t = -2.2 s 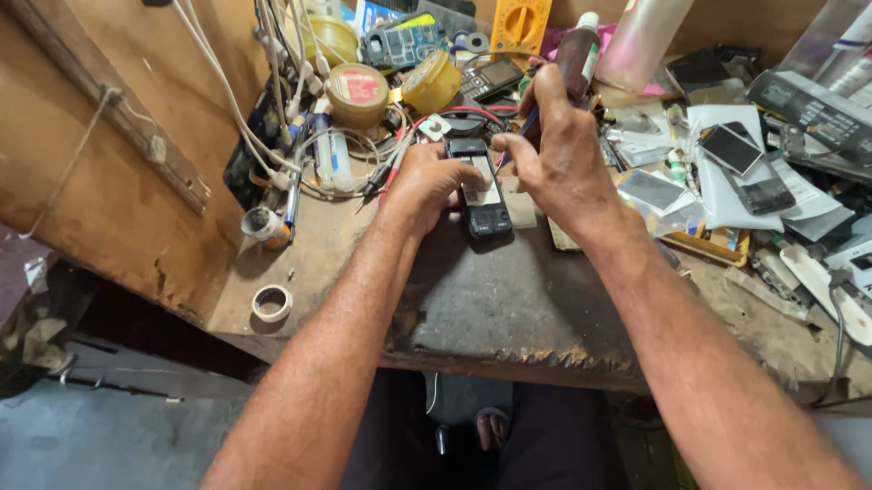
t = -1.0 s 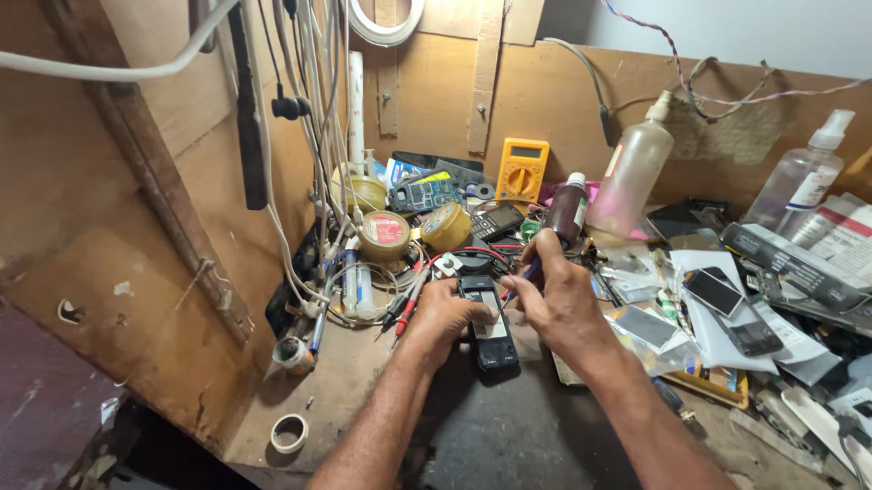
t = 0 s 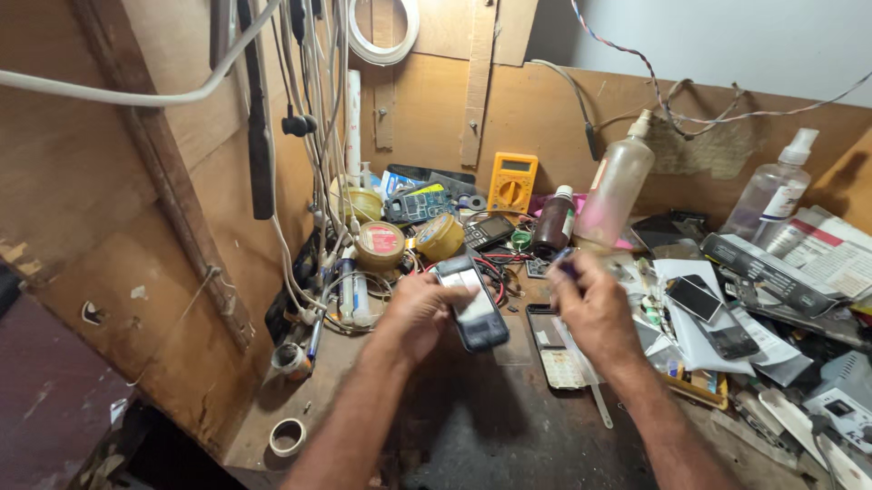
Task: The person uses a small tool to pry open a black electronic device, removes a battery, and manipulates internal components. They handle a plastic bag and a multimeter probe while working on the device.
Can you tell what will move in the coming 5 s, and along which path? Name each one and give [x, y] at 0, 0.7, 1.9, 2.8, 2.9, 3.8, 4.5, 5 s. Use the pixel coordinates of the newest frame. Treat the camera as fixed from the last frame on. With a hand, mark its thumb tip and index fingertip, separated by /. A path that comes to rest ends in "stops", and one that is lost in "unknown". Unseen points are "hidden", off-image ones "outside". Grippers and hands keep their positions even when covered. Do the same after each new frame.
black mobile phone body: [470, 302] [455, 353] [487, 336] stops
small blue screwdriver: [565, 269] [512, 315] [542, 312] [529, 316] stops
left hand: [473, 289]/[474, 277] [460, 358]/[468, 333] [485, 324]/[470, 315] stops
right hand: [548, 276]/[552, 277] [503, 329]/[526, 327] [521, 309]/[524, 312] [508, 317]/[517, 315] stops

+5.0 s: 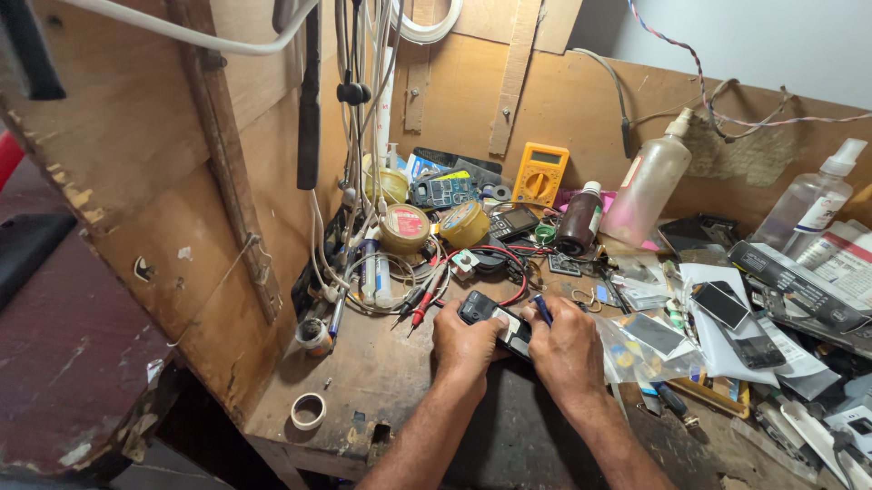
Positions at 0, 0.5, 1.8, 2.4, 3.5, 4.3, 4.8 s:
black mobile phone body: [500, 325] [501, 326] [507, 330] [507, 330] [480, 333] [500, 328] [498, 328]
small blue screwdriver: [545, 313] [546, 315] [570, 314] [575, 312] [543, 317] [559, 298] [551, 309]
left hand: [506, 320]/[485, 299] [506, 323]/[483, 302] [507, 322]/[482, 299] [504, 319]/[485, 294] [477, 322]/[462, 304] [496, 318]/[481, 303] [496, 320]/[473, 304]
right hand: [530, 310]/[538, 311] [529, 311]/[539, 313] [545, 309]/[549, 315] [549, 317]/[547, 314] [527, 322]/[529, 310] [547, 294]/[556, 305] [525, 306]/[532, 312]

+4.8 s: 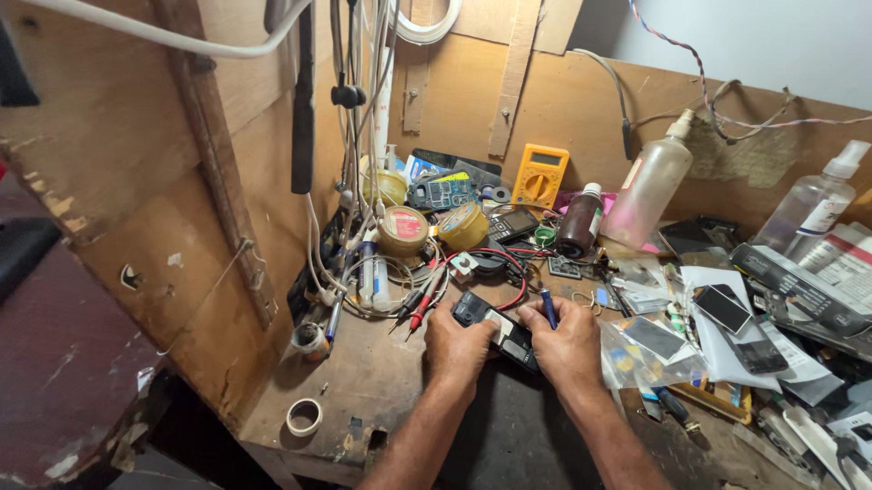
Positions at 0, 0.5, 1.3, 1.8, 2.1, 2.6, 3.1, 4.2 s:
small blue screwdriver: [550, 312] [549, 313] [553, 315] [553, 314] [551, 312] [554, 312] [552, 310] [574, 294]
right hand: [525, 309]/[532, 315] [522, 313]/[530, 316] [523, 314]/[529, 317] [523, 313]/[530, 319] [522, 312]/[530, 324] [520, 315]/[526, 322] [521, 313]/[525, 323] [556, 292]/[559, 280]

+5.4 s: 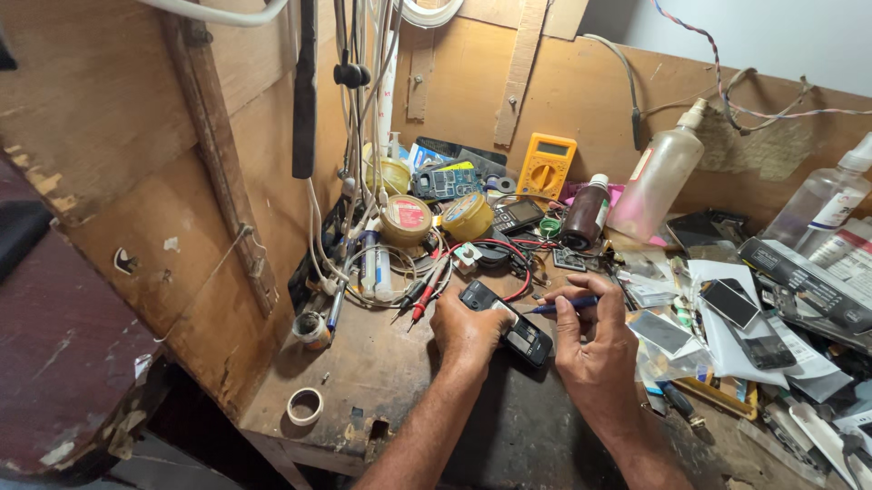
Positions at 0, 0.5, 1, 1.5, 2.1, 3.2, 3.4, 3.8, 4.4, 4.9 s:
right hand: [558, 300]/[572, 279] [558, 302]/[576, 277] [555, 303]/[570, 280] [543, 288]/[562, 280] [560, 290]/[575, 276] [558, 296]/[573, 285] [562, 295]/[576, 284] [557, 295]/[574, 283] [557, 296]/[571, 287] [540, 293]/[558, 280]

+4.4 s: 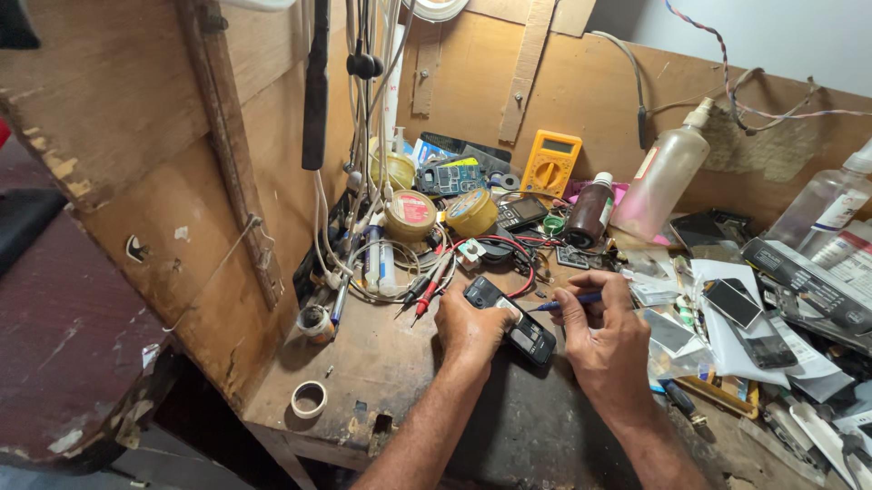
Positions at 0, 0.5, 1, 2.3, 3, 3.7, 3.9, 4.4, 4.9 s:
small blue screwdriver: [567, 301] [559, 292] [555, 286] [559, 285] [551, 284] stops
right hand: [560, 293]/[574, 284] [543, 290]/[562, 278] [537, 285]/[559, 270] [533, 281]/[561, 266] [532, 280]/[560, 264] [529, 290]/[547, 267] stops

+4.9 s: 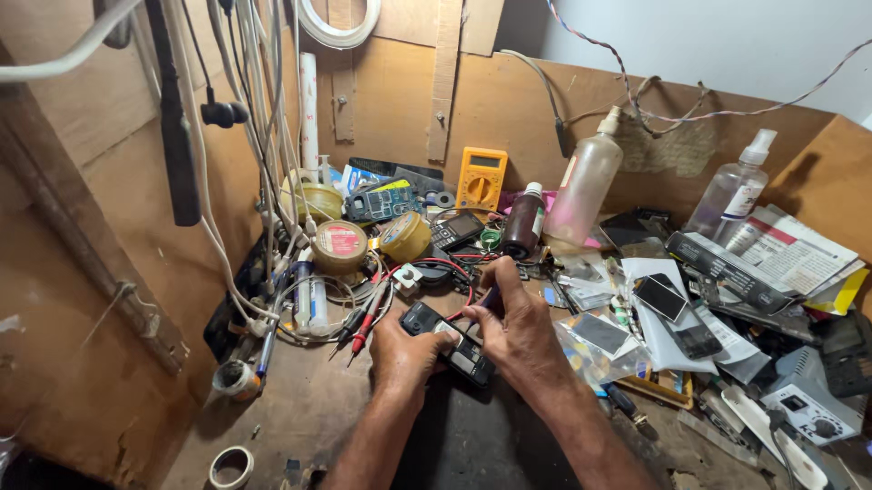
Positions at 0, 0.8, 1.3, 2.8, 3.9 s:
small blue screwdriver: [486, 302] [490, 308] [524, 318] [492, 345] [492, 345]
phone front cover with white keypad: [518, 370] [518, 370] [518, 370] [534, 354] [550, 335]
left hand: [457, 338]/[434, 323] [454, 337]/[431, 318] [445, 322]/[428, 313] [459, 325]/[441, 313] [459, 327]/[442, 322]
right hand: [468, 307]/[489, 283] [468, 308]/[490, 293] [516, 312]/[525, 304] [513, 395]/[539, 327] [537, 348]/[547, 342]

